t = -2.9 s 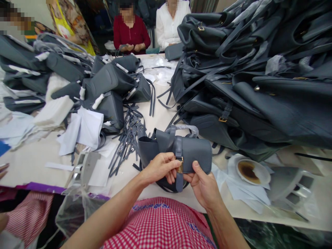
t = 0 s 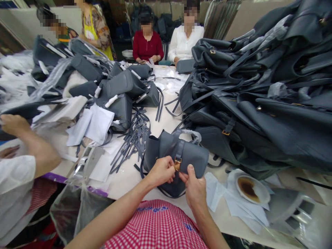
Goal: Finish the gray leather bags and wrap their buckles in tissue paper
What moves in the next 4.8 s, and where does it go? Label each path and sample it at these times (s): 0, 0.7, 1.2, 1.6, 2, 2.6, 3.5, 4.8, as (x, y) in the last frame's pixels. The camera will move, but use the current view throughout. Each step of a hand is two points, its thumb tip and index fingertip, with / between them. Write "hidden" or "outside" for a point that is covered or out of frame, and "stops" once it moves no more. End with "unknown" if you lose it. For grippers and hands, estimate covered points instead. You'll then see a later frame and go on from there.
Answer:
left hand: (175, 169)/(175, 170) (171, 166)/(172, 169) (173, 166)/(174, 167) (173, 165)/(172, 168) (174, 163)/(171, 165) (174, 164)/(172, 169) (173, 197)/(167, 198) (146, 147)/(149, 143)
right hand: (189, 164)/(183, 165) (186, 167)/(182, 169) (186, 167)/(182, 168) (184, 165)/(180, 166) (184, 163)/(180, 165) (184, 166)/(180, 168) (186, 159)/(187, 158) unknown

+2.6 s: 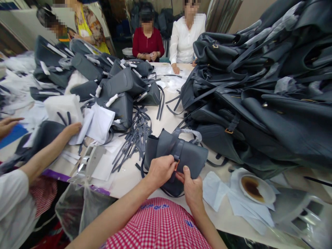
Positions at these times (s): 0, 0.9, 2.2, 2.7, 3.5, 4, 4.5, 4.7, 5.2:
small gray leather backpack with gold buckle: (175, 158) (174, 157) hidden (170, 160) (171, 159) (171, 160) (175, 163) (172, 162) (167, 163)
left hand: (175, 164)/(173, 169) (174, 197)/(168, 198) (147, 147)/(150, 143) (154, 171)/(154, 173) (154, 170)/(151, 175) (128, 155)/(131, 157) (203, 157)/(206, 157) (203, 166)/(203, 149) (177, 152)/(187, 150)
right hand: (185, 165)/(181, 167) (187, 159)/(188, 157) unknown

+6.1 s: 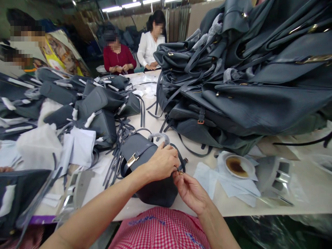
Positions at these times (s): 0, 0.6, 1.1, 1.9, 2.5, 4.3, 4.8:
small gray leather backpack with gold buckle: (148, 172) (146, 172) (144, 171) (145, 170) (145, 171) (124, 177) (138, 186)
left hand: (177, 168)/(174, 172) (179, 171)/(179, 177) (180, 175)/(179, 180) (180, 173)/(180, 178) (179, 172)/(181, 176) (113, 159)/(120, 156) (149, 155)/(151, 144)
right hand: (175, 173)/(176, 170) (184, 172)/(182, 171) (186, 176)/(186, 179) (185, 176)/(184, 180) (191, 200)/(188, 195) unknown

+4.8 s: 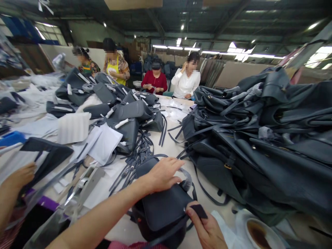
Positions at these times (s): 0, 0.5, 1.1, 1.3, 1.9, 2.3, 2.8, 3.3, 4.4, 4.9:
small gray leather backpack with gold buckle: (163, 206) (167, 198) (169, 208) (168, 210) (166, 204) (167, 207) (167, 208) (165, 205) (166, 207) (168, 208)
left hand: (182, 179)/(185, 169) (179, 167)/(178, 167) (173, 170)/(174, 161) (175, 169)/(177, 171) (178, 197)/(178, 205) (178, 208)/(182, 214) (179, 211)/(176, 211) (192, 246)/(179, 248) (174, 199)/(170, 196) (173, 204)/(171, 200)
right hand: (188, 207)/(186, 214) (201, 194)/(197, 196) (179, 182)/(176, 179) (178, 181)/(175, 179) (175, 200)/(172, 200) (183, 203)/(181, 191) (180, 199)/(181, 207) (182, 197)/(184, 207) (181, 207)/(180, 208) (179, 214)/(178, 211)

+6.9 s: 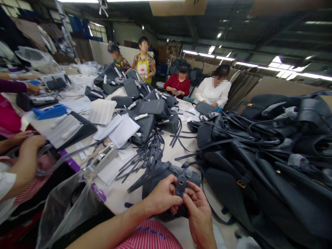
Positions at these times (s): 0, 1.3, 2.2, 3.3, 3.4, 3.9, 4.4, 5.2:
small gray leather backpack with gold buckle: (170, 190) (174, 193) (181, 190) (183, 191) (184, 191) (183, 191) (184, 192) (174, 188)
white tissue paper sheet: (218, 239) (218, 239) (218, 239) (222, 243) (220, 242) (222, 240) (245, 222) (205, 202)
left hand: (181, 202)/(179, 188) (181, 188)/(177, 190) (189, 189)/(184, 186) (190, 189)/(185, 188) (190, 190)/(185, 188) (190, 192)/(186, 191) (193, 198)/(192, 203) (192, 192)/(185, 199)
right hand: (184, 193)/(189, 185) (169, 223)/(178, 217) outside/(223, 246) (222, 244)/(220, 238) (218, 242)/(214, 237) (223, 246)/(220, 247) (222, 220)/(217, 218) (195, 194)/(198, 184)

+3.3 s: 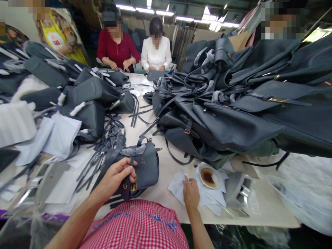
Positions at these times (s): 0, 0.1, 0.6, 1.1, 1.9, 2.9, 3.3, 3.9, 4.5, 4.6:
small gray leather backpack with gold buckle: (132, 171) (132, 171) (131, 171) (129, 173) (116, 176) (118, 184) (120, 182) (123, 173) (127, 176) (128, 176)
white tissue paper sheet: (178, 186) (177, 186) (177, 185) (160, 179) (48, 219) outside outside (77, 232) (99, 239) (104, 238)
left hand: (136, 167)/(136, 166) (135, 167)/(135, 166) (136, 169)/(136, 169) (136, 175)/(140, 178) (130, 171)/(131, 179) (128, 182)/(127, 193) (130, 182)/(131, 185) (114, 177)/(125, 177) (124, 180)/(126, 178) (131, 180)/(132, 183)
right hand: (186, 181)/(185, 177) (184, 181)/(182, 180) (186, 182)/(186, 183) (173, 172)/(170, 172) (139, 168)/(144, 156) (135, 171)/(135, 184) (130, 165)/(131, 168) (129, 168)/(132, 164) (132, 174)/(134, 168) (133, 174)/(135, 169)

